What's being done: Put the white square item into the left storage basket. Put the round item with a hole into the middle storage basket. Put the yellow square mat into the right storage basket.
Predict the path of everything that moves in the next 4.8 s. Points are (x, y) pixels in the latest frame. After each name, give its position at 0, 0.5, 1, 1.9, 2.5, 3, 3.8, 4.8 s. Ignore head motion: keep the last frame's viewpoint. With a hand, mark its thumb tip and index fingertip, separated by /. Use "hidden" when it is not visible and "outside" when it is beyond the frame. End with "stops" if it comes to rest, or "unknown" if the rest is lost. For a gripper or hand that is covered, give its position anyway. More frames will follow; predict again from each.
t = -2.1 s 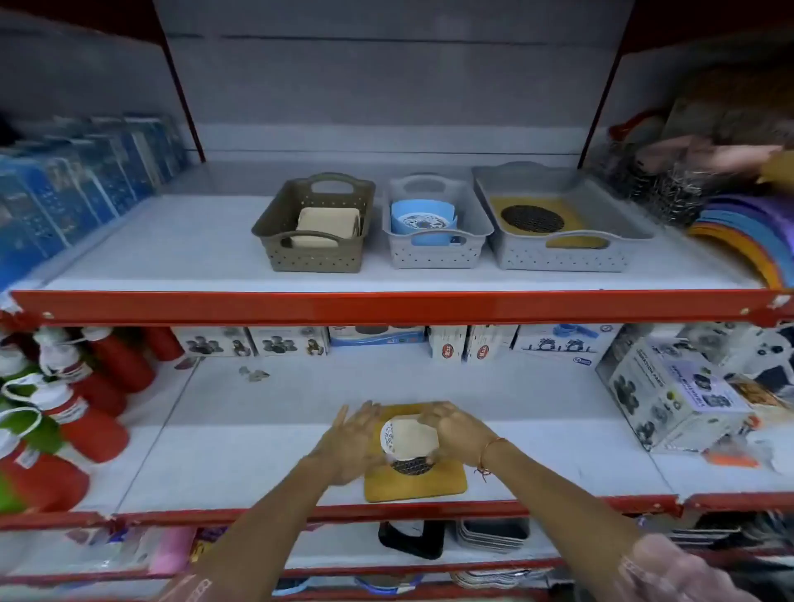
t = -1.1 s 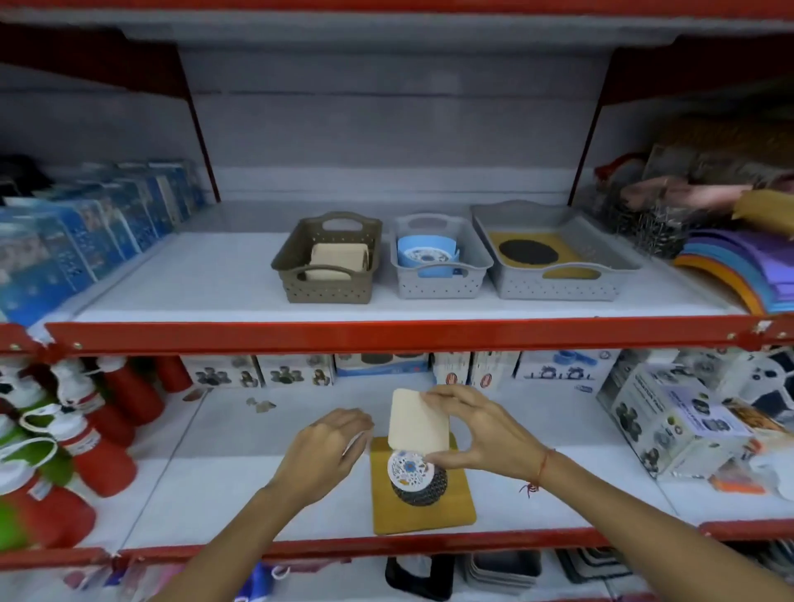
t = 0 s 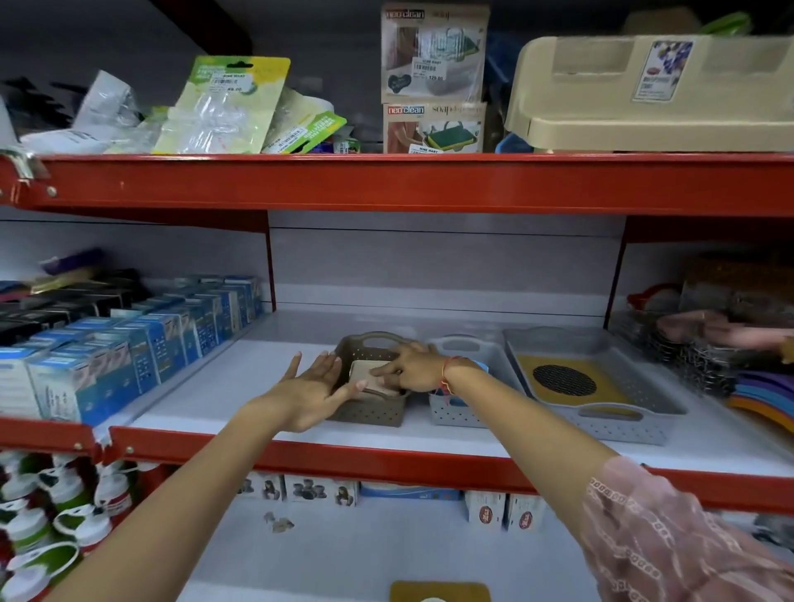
round white perforated disc: outside outside outside (467, 588) (484, 381) (456, 379) stops
yellow square mat with black mesh centre: (439, 592) (439, 592) (439, 592) (439, 592) (439, 592) (439, 592) (439, 592) outside
left hand: (360, 384)/(341, 357) (393, 474)/(401, 448) outside/(419, 583) outside/(428, 560) (456, 401)/(436, 358) (446, 397)/(429, 391) (403, 594)/(400, 561) outside/(438, 589)
right hand: (389, 385)/(391, 383) (465, 456)/(450, 463) outside/(458, 596) outside/(469, 570) (478, 408)/(490, 378) (454, 370)/(468, 397) (506, 598)/(493, 592) outside

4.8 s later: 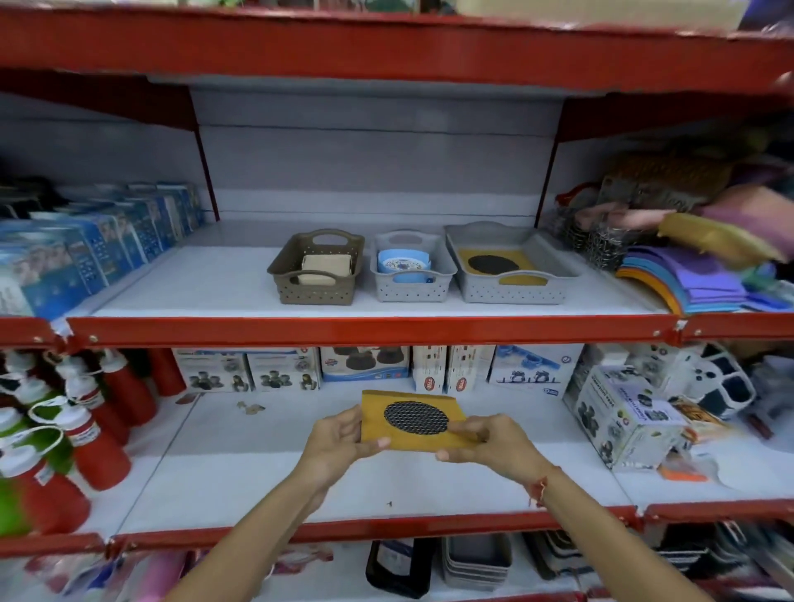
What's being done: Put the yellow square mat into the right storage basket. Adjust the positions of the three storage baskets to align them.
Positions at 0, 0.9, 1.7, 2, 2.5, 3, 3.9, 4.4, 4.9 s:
yellow square mat with black mesh centre: (416, 420) (531, 235) (510, 254) (506, 255) (498, 255) stops
left hand: (387, 447)/(385, 408) (502, 241)/(497, 246) (479, 258)/(478, 268) (482, 259)/(481, 259) (430, 240)/(431, 240) (418, 207)/(391, 205) (413, 182)/(383, 204) (326, 191)/(310, 237) (320, 203)/(312, 237)
right hand: (438, 458)/(445, 435) (557, 244)/(552, 238) (530, 278)/(520, 276) (530, 275)/(522, 271) (483, 248)/(477, 251) (428, 235)/(426, 245) (430, 228)/(441, 219) (348, 229)/(342, 228) (336, 236)/(334, 246)

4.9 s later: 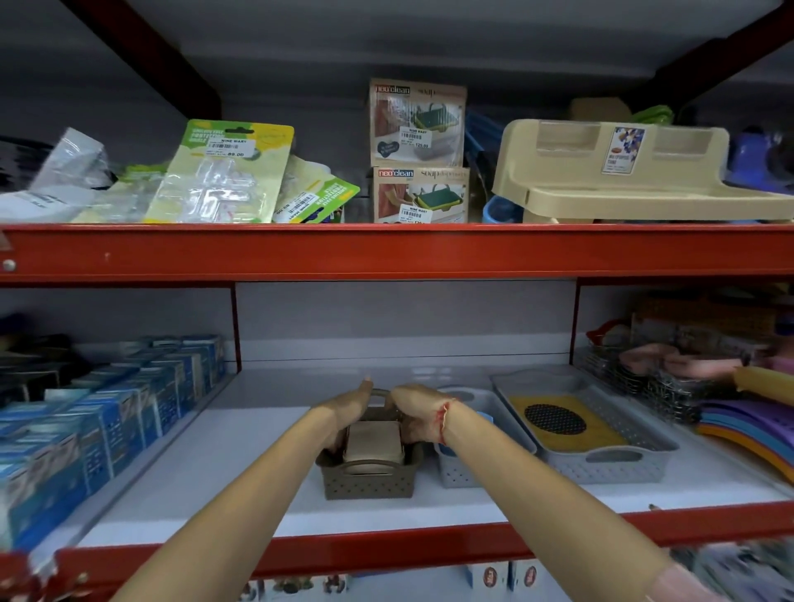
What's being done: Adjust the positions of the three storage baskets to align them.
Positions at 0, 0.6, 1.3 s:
olive brown plastic basket: (371, 453) (376, 454) (384, 465)
small light grey plastic basket: (474, 441) (479, 453) (511, 475)
left hand: (376, 373)/(359, 405) (407, 474)/(423, 467) (461, 493)/(458, 465)
right hand: (392, 408)/(389, 419) (473, 474)/(455, 467) (538, 429)/(530, 437)

